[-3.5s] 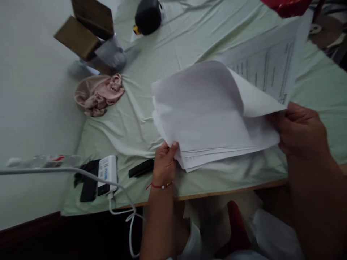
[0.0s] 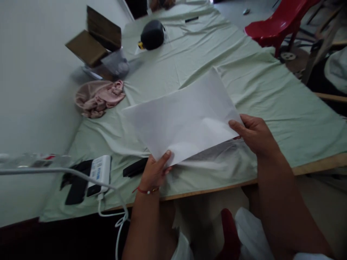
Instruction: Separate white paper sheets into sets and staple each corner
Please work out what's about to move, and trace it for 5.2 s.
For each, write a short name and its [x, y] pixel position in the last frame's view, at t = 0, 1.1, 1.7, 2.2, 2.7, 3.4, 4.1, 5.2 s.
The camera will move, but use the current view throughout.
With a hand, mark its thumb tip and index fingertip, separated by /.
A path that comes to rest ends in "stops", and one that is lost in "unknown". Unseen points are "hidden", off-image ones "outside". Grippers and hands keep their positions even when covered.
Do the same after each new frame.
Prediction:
stack of white paper sheets: [183, 121] [171, 117] [171, 121] [178, 120] [184, 126] [188, 130] [179, 130] [192, 113]
left hand: [175, 150]/[170, 150] [168, 151]/[157, 145] [167, 151]/[158, 145] [169, 157]/[161, 151] [162, 152]/[157, 151] [119, 163]/[111, 161] [131, 156]/[138, 153] [119, 159]/[124, 151]
right hand: [228, 121]/[229, 126] [230, 115]/[227, 117] [222, 129]/[226, 134] [220, 134]/[222, 132] [212, 134]/[222, 140] [209, 137]/[221, 140] [198, 139]/[211, 141] [219, 120]/[222, 120]

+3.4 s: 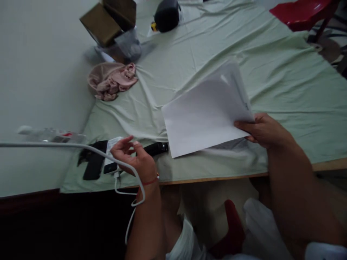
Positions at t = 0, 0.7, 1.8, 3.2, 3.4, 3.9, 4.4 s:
stack of white paper sheets: [207, 116] [197, 115] [216, 96] [229, 93] [228, 93] [224, 98] [216, 92]
left hand: [137, 143]/[129, 140] [145, 138]/[152, 136] [142, 136]/[145, 129] [184, 127]/[182, 136] [181, 125]/[181, 132] [168, 124]/[181, 126] [176, 123]/[171, 118]
right hand: [230, 124]/[242, 128] [218, 125]/[231, 128] [249, 103]/[250, 105] [265, 99]/[267, 100] [263, 97]/[266, 100] [259, 100]/[263, 102] [262, 110]/[266, 102]

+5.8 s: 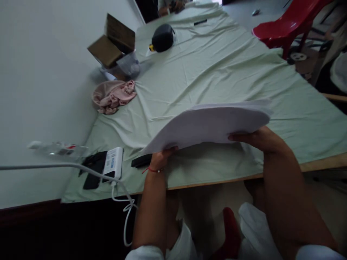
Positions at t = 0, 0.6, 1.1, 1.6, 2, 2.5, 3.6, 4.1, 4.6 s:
stack of white paper sheets: [206, 125] [209, 125] [198, 122] [203, 103] [202, 110] [206, 122] [208, 131] [203, 121] [205, 113]
left hand: [176, 147]/[171, 145] [178, 146]/[175, 144] [176, 145]/[171, 140] [171, 147]/[173, 142] [181, 153]/[175, 153] [181, 154]/[175, 161] [177, 147]/[173, 144] [174, 140]/[171, 134] [178, 148]/[182, 147]
right hand: [228, 137]/[230, 127] [231, 133]/[233, 125] [228, 125]/[232, 130] [239, 112]/[243, 119] [236, 112]/[239, 115] [233, 130]/[234, 121] [228, 131]/[232, 125] [230, 122]/[235, 125] [231, 119]/[237, 120]

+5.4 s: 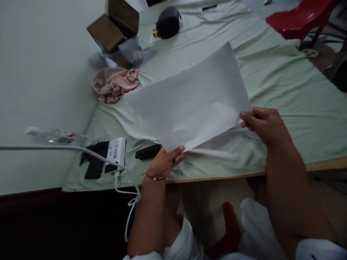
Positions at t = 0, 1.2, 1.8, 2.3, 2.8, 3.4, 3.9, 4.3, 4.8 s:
stack of white paper sheets: [192, 103] [204, 114] [205, 114] [199, 119] [197, 116] [196, 120] [217, 102] [227, 94] [226, 93]
left hand: [189, 145]/[178, 154] [176, 146]/[170, 155] [130, 142]/[136, 140] [143, 139]/[145, 135] [147, 139]/[149, 135] [148, 140]/[145, 136] [151, 140]/[149, 133] [178, 160]/[177, 149] [168, 186]/[167, 171]
right hand: [236, 113]/[242, 122] [227, 127]/[238, 131] [225, 127]/[237, 126] [219, 129]/[224, 130] [218, 127]/[222, 131] [219, 125]/[221, 127] [241, 114]/[242, 113] [252, 109]/[253, 107] [251, 109]/[255, 111]

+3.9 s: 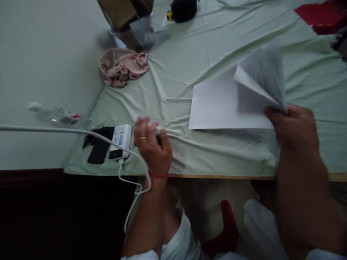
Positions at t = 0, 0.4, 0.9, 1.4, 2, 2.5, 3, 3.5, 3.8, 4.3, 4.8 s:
stack of white paper sheets: [239, 96] [252, 87] [252, 86] [257, 84] [261, 82] [259, 82] [246, 83] [227, 118] [237, 105] [244, 98] [238, 100]
left hand: [162, 129]/[159, 122] [188, 154]/[187, 143] [174, 179]/[174, 164] [203, 182]/[203, 165] [223, 170]/[225, 153] [220, 194]/[215, 205] [174, 120]/[176, 126] [185, 126]/[180, 137] [195, 129]/[188, 137] [192, 126]/[187, 136] [179, 122]/[187, 131]
right hand: [265, 111]/[266, 111] [279, 107]/[280, 105] [279, 107]/[283, 110] [280, 107]/[286, 112] [284, 106]/[286, 105] [283, 104]/[286, 106] [278, 105]/[285, 103] [263, 114]/[267, 114] [276, 111]/[281, 112] [278, 104]/[285, 112] [277, 100]/[280, 109]

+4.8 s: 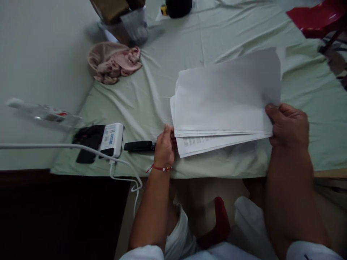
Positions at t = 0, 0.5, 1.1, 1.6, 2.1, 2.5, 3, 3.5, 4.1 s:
stack of white paper sheets: [227, 101] [215, 98] [221, 120] [221, 111] [218, 115] [214, 117] [218, 111] [225, 124] [223, 102]
left hand: [169, 122]/[178, 131] [173, 126]/[166, 117] [177, 136]/[167, 132] [182, 137]/[174, 130] [179, 136]/[174, 130] [178, 129]/[175, 124] [175, 130]/[170, 120] [182, 139]/[178, 137] [184, 132]/[188, 129]
right hand: [263, 102]/[266, 110] [257, 118]/[257, 107] [245, 128]/[253, 116] [243, 128]/[246, 119] [243, 130]/[246, 115] [240, 126]/[243, 120] [242, 123]/[250, 116] [239, 130]/[246, 122] [248, 115]/[255, 114]

